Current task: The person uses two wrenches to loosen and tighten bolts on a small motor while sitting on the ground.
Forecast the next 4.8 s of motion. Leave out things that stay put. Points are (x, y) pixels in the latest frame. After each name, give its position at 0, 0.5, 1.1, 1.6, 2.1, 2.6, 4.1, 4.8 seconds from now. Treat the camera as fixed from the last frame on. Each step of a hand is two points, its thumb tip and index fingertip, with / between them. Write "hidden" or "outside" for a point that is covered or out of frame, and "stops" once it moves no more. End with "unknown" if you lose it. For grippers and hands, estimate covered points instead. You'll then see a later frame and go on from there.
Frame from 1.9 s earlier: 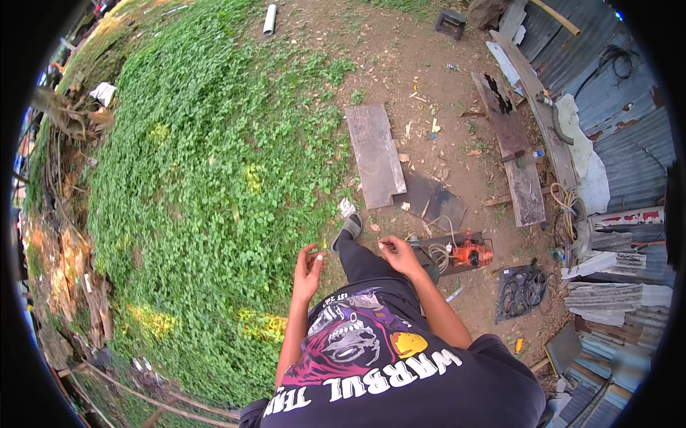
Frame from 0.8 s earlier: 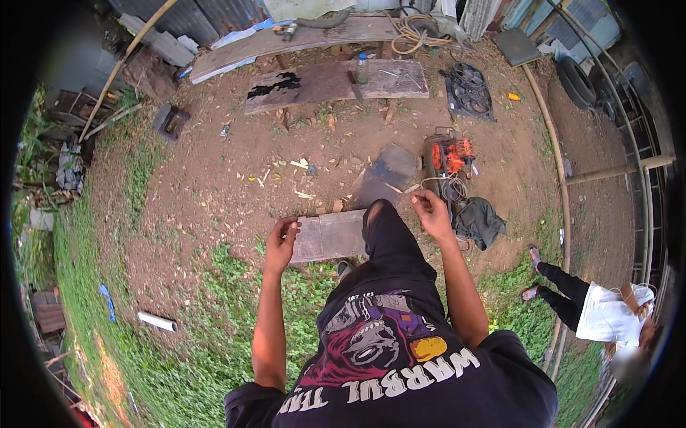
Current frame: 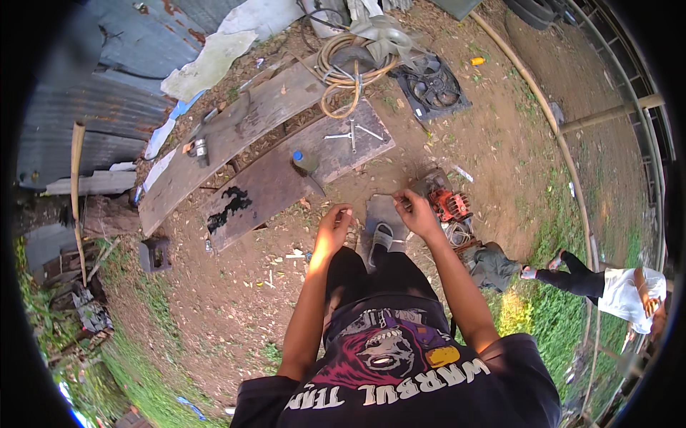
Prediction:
silver combination wrench: (370, 133) (370, 133) (370, 133) (373, 135) (367, 145) (365, 143) (440, 301) (469, 294)
silver combination wrench: (338, 136) (338, 136) (341, 132) (357, 132) (355, 133) (351, 138) hidden hidden
left hand: (350, 212)/(351, 208) (360, 180)/(360, 179) (357, 143)/(345, 131) (352, 145)/(347, 140) (349, 146)/(346, 140) (345, 145)/(346, 148) (440, 272)/(440, 271) (479, 275)/(489, 273)
right hand: (398, 204)/(399, 197) (387, 180)/(390, 177) (381, 148)/(387, 141) (379, 152)/(384, 150) (365, 163)/(370, 161) (362, 160)/(365, 159) (431, 309)/(429, 306) (463, 291)/(466, 290)

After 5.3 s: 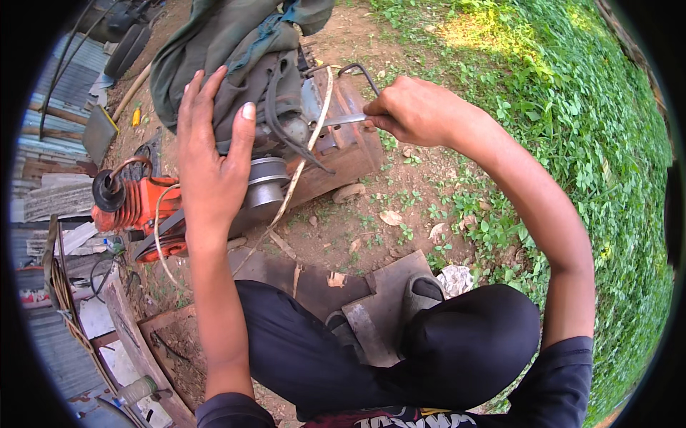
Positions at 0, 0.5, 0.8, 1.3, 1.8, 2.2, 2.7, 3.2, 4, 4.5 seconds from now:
silver combination wrench: (356, 118) (348, 146) (357, 142) (362, 123) (357, 127) (400, 162) (428, 160) (240, 276) (137, 325) (122, 310)
left hand: (249, 108)/(224, 73) (255, 105)/(227, 70) (256, 104)/(229, 70) (254, 103)/(227, 71) (255, 103)/(228, 70) (255, 106)/(227, 70) (371, 224)/(365, 188) (222, 312)/(221, 301) (162, 372)/(164, 368) (145, 357)/(140, 357)
right hand: (378, 119)/(379, 116) (367, 165)/(373, 161) (370, 155)/(369, 145) (389, 135)/(362, 116) (396, 140)/(358, 124) (398, 162)/(398, 166) (434, 137)/(417, 152) (225, 286)/(230, 284) (148, 330)/(157, 332) (128, 311)/(129, 313)

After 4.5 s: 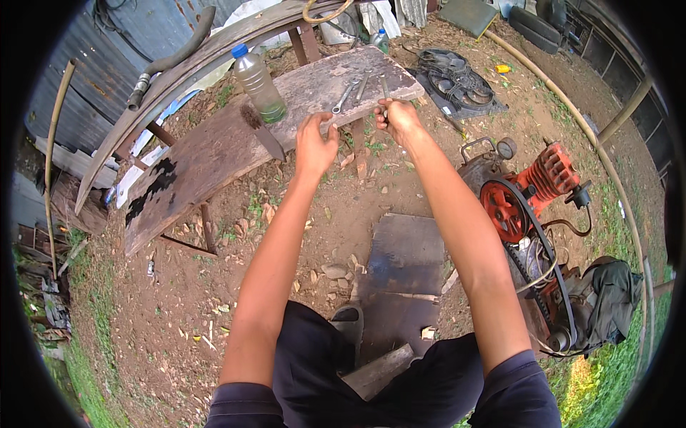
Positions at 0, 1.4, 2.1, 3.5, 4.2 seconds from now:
silver combination wrench: (386, 94) (377, 83) stops
silver combination wrench: (344, 96) (339, 97) (504, 109) hidden hidden
left hand: (333, 125)/(327, 115) (327, 96)/(319, 98) (432, 113)/(444, 129) unknown
right hand: (387, 104)/(380, 102) (380, 115)/(399, 95) (525, 111)/(507, 92) unknown

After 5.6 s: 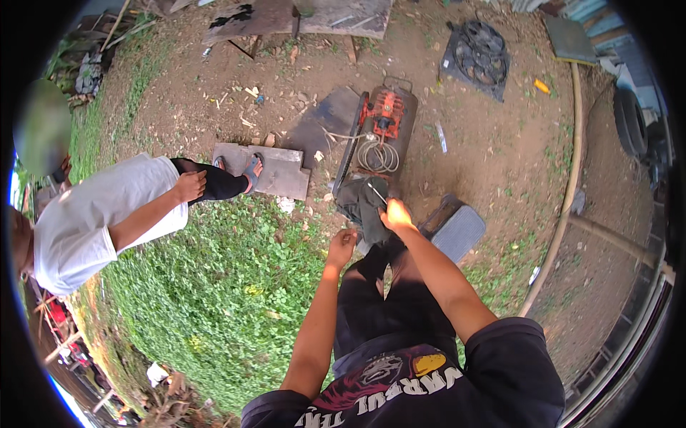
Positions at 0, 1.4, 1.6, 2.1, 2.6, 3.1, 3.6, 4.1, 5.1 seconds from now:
silver combination wrench: (381, 198) (384, 58) (386, 67) (431, 135) (419, 167) (405, 139) (397, 130) (392, 130) (408, 131)
dark green cloth: (364, 205) (382, 76) (384, 84) (377, 85) stops
orange air compressor with grey motor: (377, 148) (377, 148) (377, 148) (377, 148) (377, 148) (377, 148) (382, 157) (382, 158) (399, 164)
left hand: (356, 234)/(355, 232) (356, 210)/(351, 210) (359, 205)/(345, 211) (348, 221)/(351, 225) (360, 217)/(358, 220) (360, 216)/(358, 223) (352, 232)/(359, 233) (356, 227)/(366, 226) (397, 233)/(406, 230)
right hand: (382, 210)/(386, 202) (384, 69)/(388, 67) (386, 73)/(389, 70) (423, 131)/(430, 145) (410, 155)/(404, 165) (397, 129)/(390, 135) (392, 118)/(383, 125) (386, 117)/(385, 129) (399, 117)/(401, 128)

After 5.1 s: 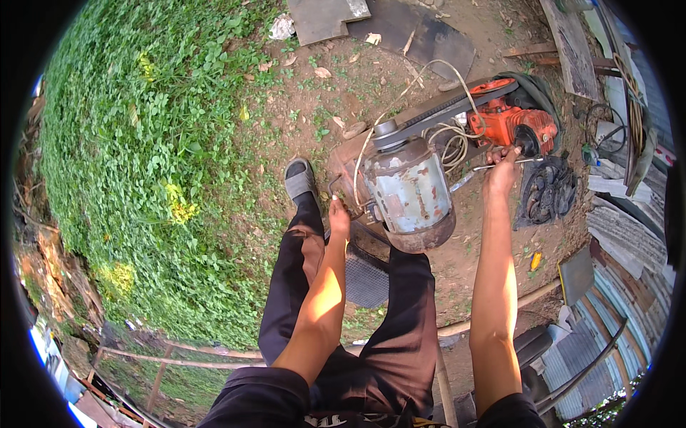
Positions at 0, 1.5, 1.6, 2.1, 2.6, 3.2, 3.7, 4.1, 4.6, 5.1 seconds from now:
silver combination wrench: (506, 163) (448, 262) (406, 300) (323, 336) (291, 319) (304, 312) (333, 292) (349, 270) (367, 255) (366, 235)
orange air compressor with grey motor: (445, 158) (439, 176) stops
dark plastic stool: (367, 273) (367, 273) (367, 273) (367, 273) (315, 304) (295, 301) (296, 284) (310, 280) stops
left hand: (335, 194)/(344, 203) (326, 190)/(330, 188) (330, 204)/(333, 203) (324, 300)/(324, 295) (282, 307)/(281, 304) (275, 280)/(269, 257) (296, 245)/(287, 239) (313, 248)/(309, 225) (304, 268)/(304, 255) (340, 166)/(339, 155)
right hand: (520, 145)/(506, 151) (468, 251)/(456, 235) (416, 294)/(402, 280) (323, 332)/(317, 333) (290, 320)/(297, 314) (299, 313)/(301, 312) (334, 279)/(326, 288) (347, 269)/(345, 273) (366, 257)/(368, 249) (361, 246)/(364, 240)

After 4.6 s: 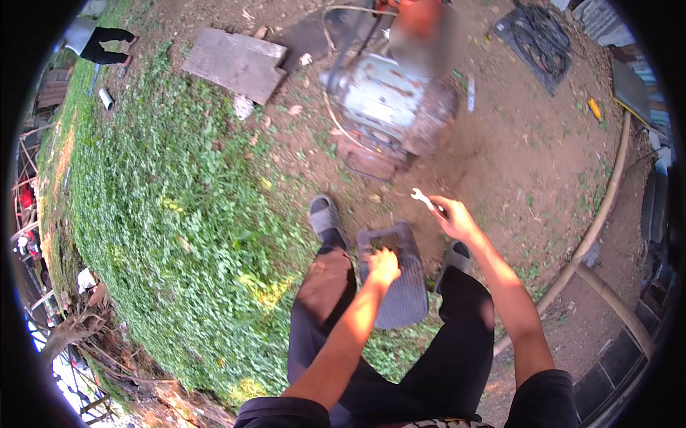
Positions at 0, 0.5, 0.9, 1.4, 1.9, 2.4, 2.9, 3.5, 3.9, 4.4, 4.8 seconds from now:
silver combination wrench: (432, 205) (408, 183) (415, 158) (412, 153) (393, 150) (375, 154) (394, 160) (404, 163) (404, 168) (406, 176) (402, 178)
left hand: (394, 269)/(387, 258) (336, 142)/(333, 138) (349, 124)/(352, 116) (357, 140)/(354, 127) (350, 149)/(348, 137) (334, 159)/(335, 143) (340, 160)/(338, 145) (357, 157)/(355, 144) (387, 183)/(385, 186) (378, 167)/(377, 171) (386, 156)/(387, 156)
right hand: (433, 208)/(430, 200) (411, 196)/(411, 189) (420, 168)/(421, 158) (410, 156)/(411, 154) (391, 151)/(387, 149) (381, 145)/(376, 139) (395, 151)/(387, 150) (402, 149)/(394, 155) (412, 152)/(402, 154) (440, 173)/(424, 175) (405, 187)/(398, 189)

